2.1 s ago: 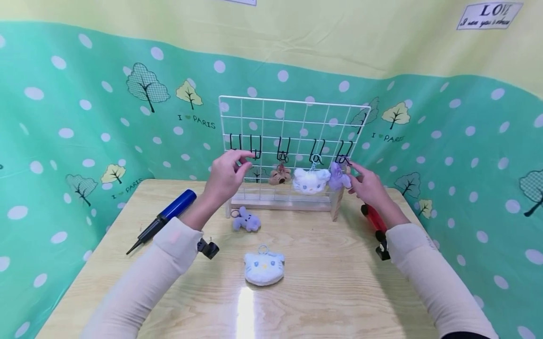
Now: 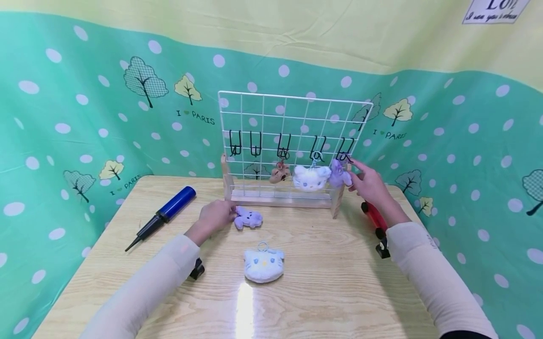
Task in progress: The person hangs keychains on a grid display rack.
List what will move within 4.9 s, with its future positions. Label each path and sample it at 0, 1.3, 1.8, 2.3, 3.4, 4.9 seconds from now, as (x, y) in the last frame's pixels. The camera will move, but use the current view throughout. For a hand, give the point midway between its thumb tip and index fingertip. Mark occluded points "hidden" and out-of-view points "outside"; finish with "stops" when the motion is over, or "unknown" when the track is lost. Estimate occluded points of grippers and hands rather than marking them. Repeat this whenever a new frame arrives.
purple plush keychain: (249, 219) (252, 212) (256, 200) (261, 187) (261, 177) (253, 174)
left hand: (231, 215) (243, 197) (247, 182) (251, 167) (250, 158) (260, 240)

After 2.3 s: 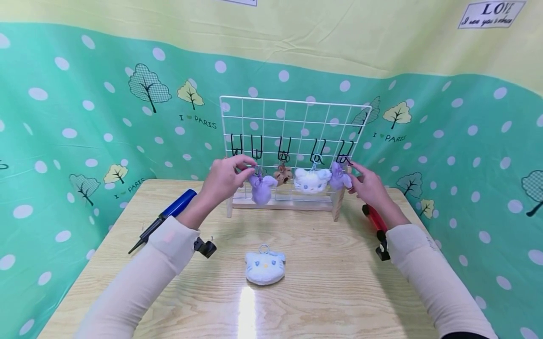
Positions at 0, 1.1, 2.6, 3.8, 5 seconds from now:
purple plush keychain: (262, 189) (262, 179) (254, 176) stops
left hand: (252, 169) (251, 160) (261, 242) (259, 251) (256, 241)

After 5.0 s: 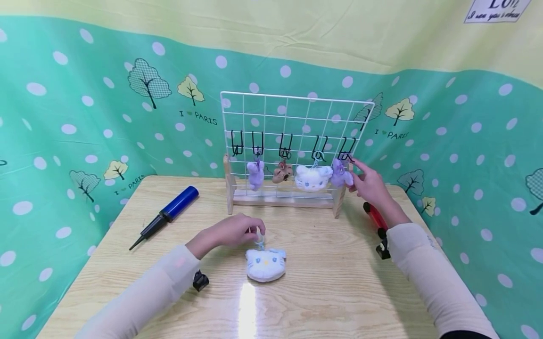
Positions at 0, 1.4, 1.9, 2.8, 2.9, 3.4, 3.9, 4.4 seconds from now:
white cat-face plush keychain: (266, 265) (247, 236) (245, 230) (236, 206) (238, 203) (234, 193) (233, 186) (235, 184)
left hand: (257, 239) (243, 219) (238, 209) (232, 185) (232, 182) (229, 168) (226, 159) (228, 156)

